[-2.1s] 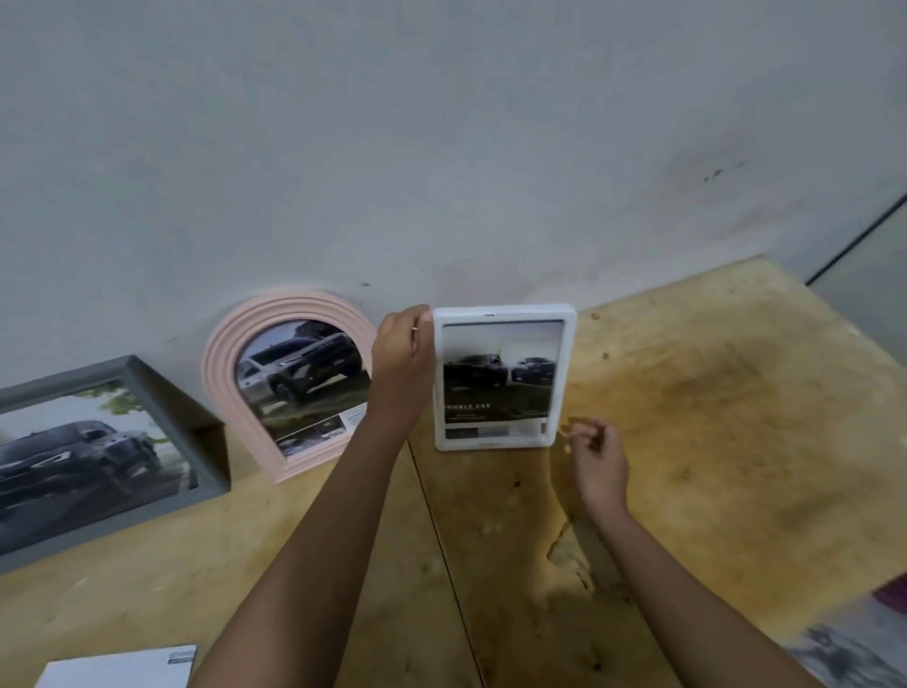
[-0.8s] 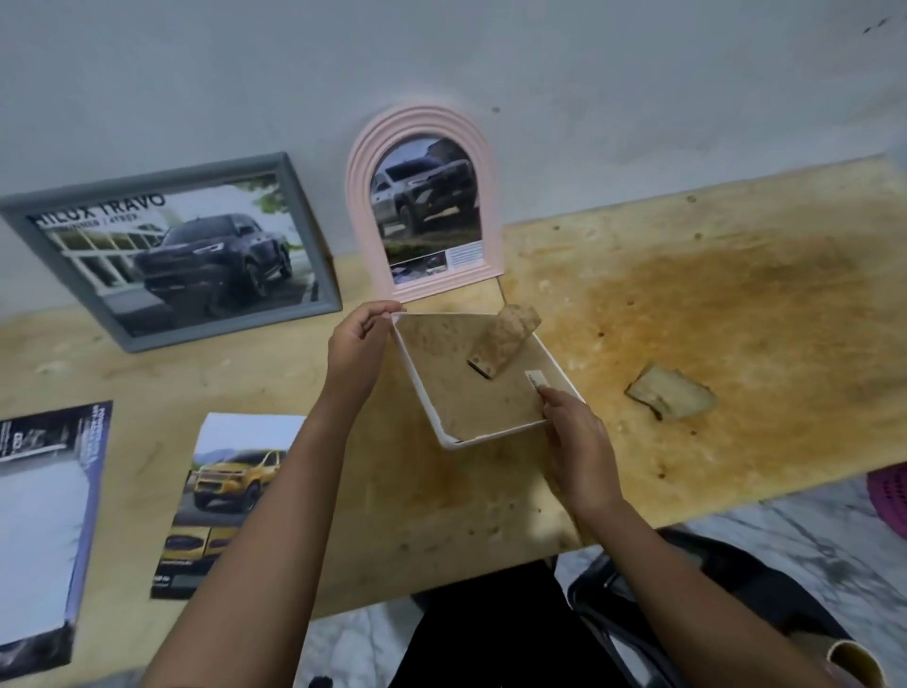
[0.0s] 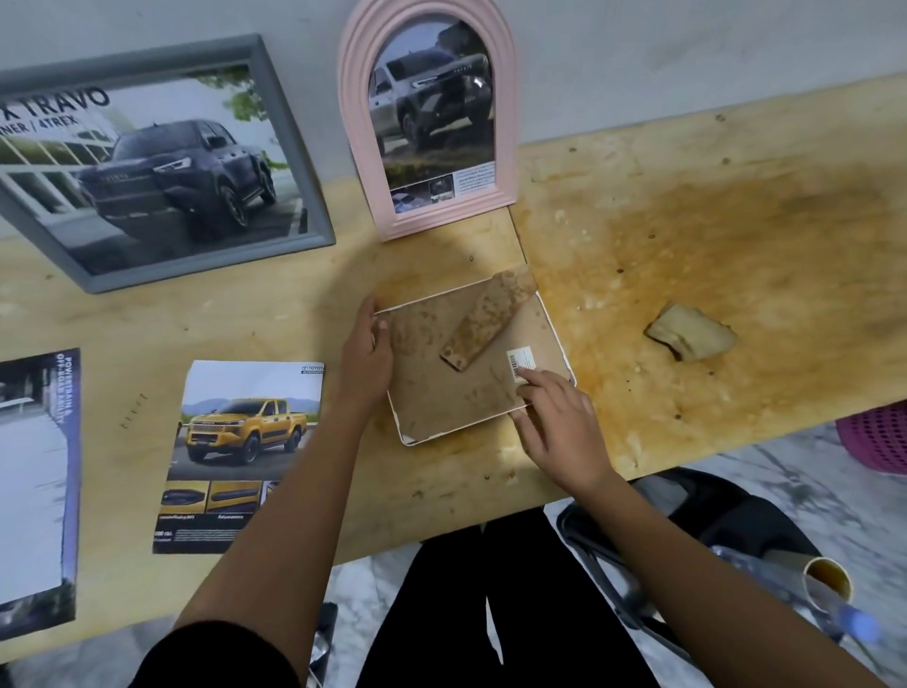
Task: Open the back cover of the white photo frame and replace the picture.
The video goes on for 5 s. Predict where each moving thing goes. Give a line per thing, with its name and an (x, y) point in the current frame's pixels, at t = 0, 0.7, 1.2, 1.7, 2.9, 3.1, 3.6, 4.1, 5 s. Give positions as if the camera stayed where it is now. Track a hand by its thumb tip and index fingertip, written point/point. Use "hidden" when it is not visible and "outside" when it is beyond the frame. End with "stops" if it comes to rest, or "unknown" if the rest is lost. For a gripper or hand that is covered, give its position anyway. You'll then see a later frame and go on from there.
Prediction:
brown backing board with stand: (468, 359) (471, 361) (478, 365) (475, 361) (574, 250) (612, 233) (638, 219) (606, 226) (606, 226)
left hand: (382, 319)/(371, 293) (459, 430)/(372, 387) (448, 423)/(377, 388) stops
right hand: (516, 410)/(518, 401) (411, 376)/(371, 317) (427, 378)/(361, 315) (384, 369)/(370, 324) (656, 284)/(647, 276) (667, 306)/(657, 298) (646, 288)/(647, 281) (561, 310)/(564, 284) (501, 320)/(508, 292)

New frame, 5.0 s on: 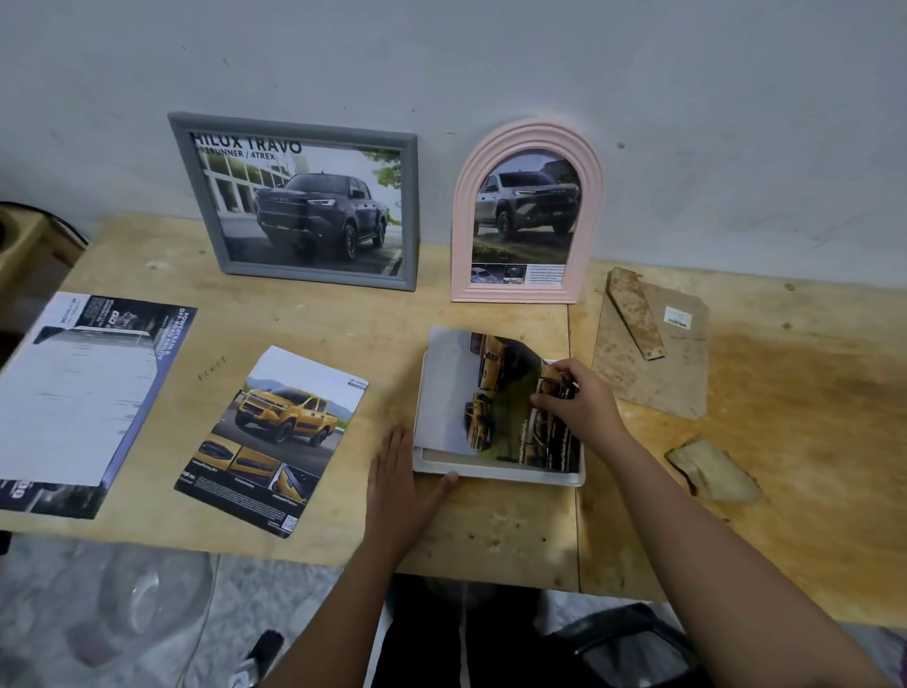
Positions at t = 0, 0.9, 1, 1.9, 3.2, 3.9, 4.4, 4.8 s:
picture of two yellow trucks: (499, 401) (398, 362) (356, 355) (68, 408) (76, 408) stops
picture of one yellow truck: (274, 437) (274, 437) (274, 437) (274, 437) (280, 444) (425, 368) (491, 365) (501, 428)
left hand: (454, 471)/(406, 420) (403, 414)/(372, 385) (348, 413)/(323, 386) outside (247, 411)/(246, 404) (367, 367)/(364, 368) (446, 334)/(470, 333) (454, 425)/(431, 388)
right hand: (531, 395)/(545, 374) (442, 387)/(458, 371) (416, 386)/(424, 366) (97, 454)/(113, 441) (332, 410)/(332, 424) (478, 381)/(465, 371) (542, 416)/(517, 395) (522, 473)/(508, 447)

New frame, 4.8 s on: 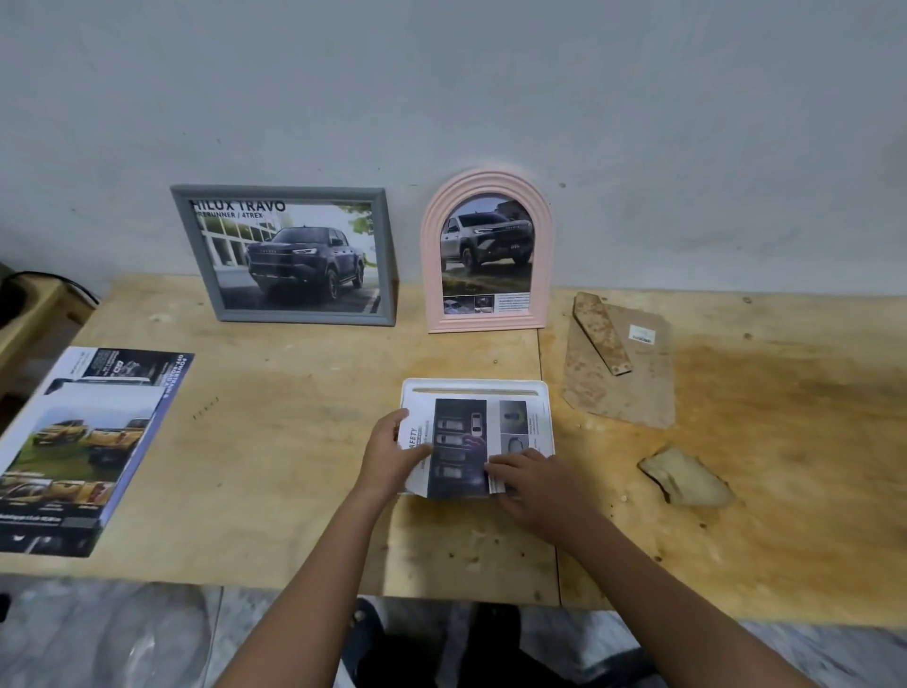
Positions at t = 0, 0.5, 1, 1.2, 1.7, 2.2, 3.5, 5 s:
brown backing board with stand: (621, 362) (621, 362) (621, 362) (621, 362) (619, 359) (664, 342) (478, 439) (465, 441)
left hand: (429, 445)/(407, 412) (446, 456)/(436, 411) (460, 431)/(464, 417) (510, 392)/(512, 377) (590, 363)/(563, 354) (626, 347)/(606, 322) (415, 422)/(407, 412) (424, 468)/(389, 442)
right hand: (494, 486)/(481, 463) (482, 474)/(487, 452) (508, 458)/(501, 451) (595, 406)/(586, 408) (660, 374)/(676, 380) (709, 365)/(706, 368) (536, 463)/(551, 461) (506, 480)/(542, 468)

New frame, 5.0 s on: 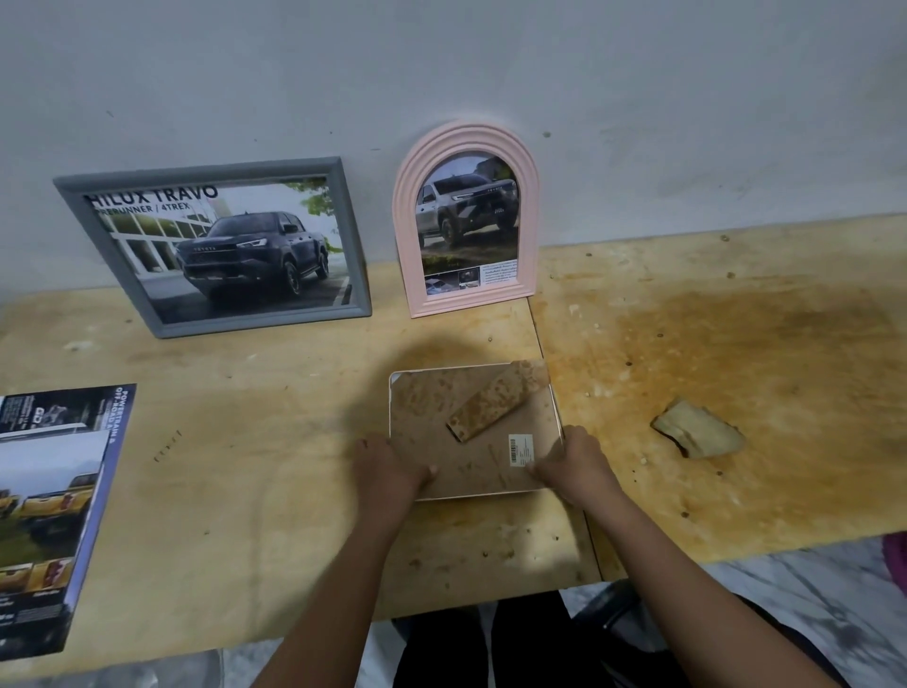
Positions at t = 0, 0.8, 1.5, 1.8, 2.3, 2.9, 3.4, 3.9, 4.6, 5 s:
left hand: (439, 469)/(394, 447) (438, 466)/(388, 434) (481, 472)/(392, 435) (478, 472)/(395, 441) (479, 468)/(405, 396) (488, 421)/(463, 391) (487, 422)/(460, 387) (495, 426)/(471, 388) (453, 446)/(450, 392) (407, 418)/(402, 386)
right hand: (525, 465)/(558, 445) (542, 471)/(569, 461) (540, 480)/(564, 462) (543, 467)/(567, 462) (533, 464)/(550, 433) (504, 460)/(509, 378) (502, 460)/(505, 385) (507, 467)/(518, 412) (498, 473)/(487, 399) (514, 450)/(530, 390)

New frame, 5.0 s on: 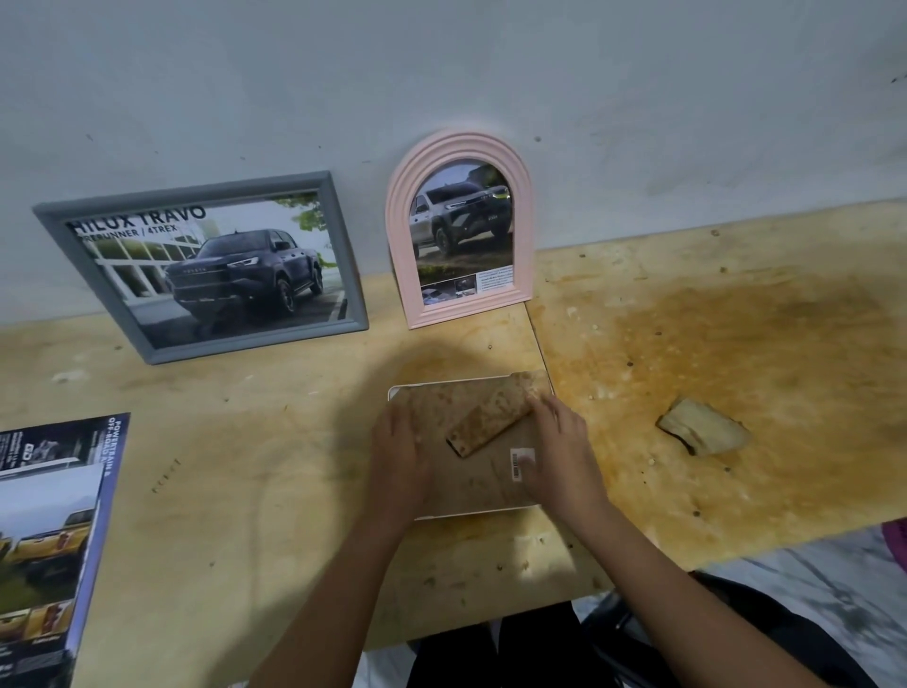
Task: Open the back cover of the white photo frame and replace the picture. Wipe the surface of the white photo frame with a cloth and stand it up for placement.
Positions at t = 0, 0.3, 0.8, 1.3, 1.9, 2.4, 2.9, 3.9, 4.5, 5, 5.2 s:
white photo frame: (473, 447) (475, 448) (488, 399) (501, 376) (471, 410) stops
brown backing board with stand: (473, 447) (475, 448) (488, 400) (515, 386) hidden hidden hidden hidden hidden hidden hidden
small tan cloth: (703, 427) (703, 427) (703, 427) (703, 427) (703, 427) (703, 427) (699, 425) (576, 333) (405, 357) (401, 393) (394, 411)
left hand: (414, 432)/(406, 399) (390, 455)/(391, 460) (393, 406)/(392, 398) (397, 400)/(409, 383) (379, 452)/(382, 434) (442, 480)/(403, 443) (434, 478)/(401, 442) (423, 473)/(396, 446) (422, 470)/(402, 445) (422, 470)/(408, 456) (416, 471)/(412, 460)
right hand: (524, 458)/(536, 396) (552, 443)/(563, 428) (546, 413)/(562, 402) (607, 372)/(578, 372) (561, 421)/(550, 402) (586, 414)/(584, 391) (690, 442)/(699, 429) (598, 312)/(584, 320) (414, 377)/(404, 368) (407, 416)/(387, 395) (396, 427)/(380, 405)

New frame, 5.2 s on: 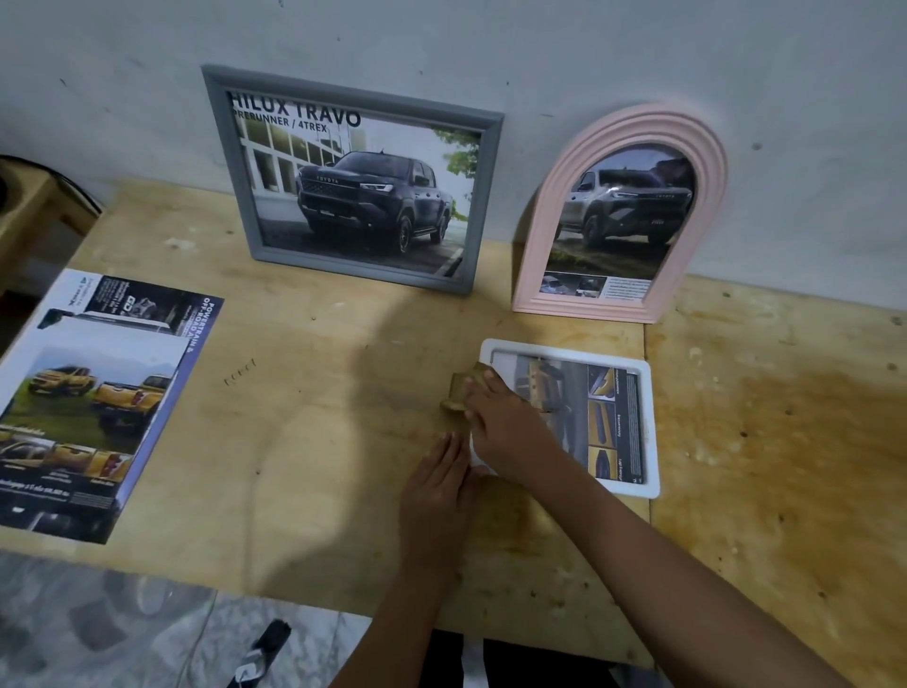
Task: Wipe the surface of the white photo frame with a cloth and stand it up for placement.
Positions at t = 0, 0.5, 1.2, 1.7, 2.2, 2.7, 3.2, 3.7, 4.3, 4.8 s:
small tan cloth: (471, 392) (468, 423) (476, 471) (490, 502) (605, 481) (637, 471) (655, 444) (633, 413) (605, 351) (517, 359)
left hand: (476, 463)/(471, 447) (457, 483)/(461, 461) (451, 409)/(443, 374) (459, 410)/(440, 371) (462, 415)/(443, 373) (470, 427)/(444, 388) (481, 439)/(447, 395) stops
right hand: (469, 409)/(458, 380) (472, 436)/(461, 411) (467, 488)/(462, 448) (488, 519)/(478, 487) (614, 502)/(599, 472) (633, 495)/(625, 461) (641, 457)/(650, 432) (642, 427)/(648, 408) (618, 361)/(621, 345) (515, 363)/(505, 363)

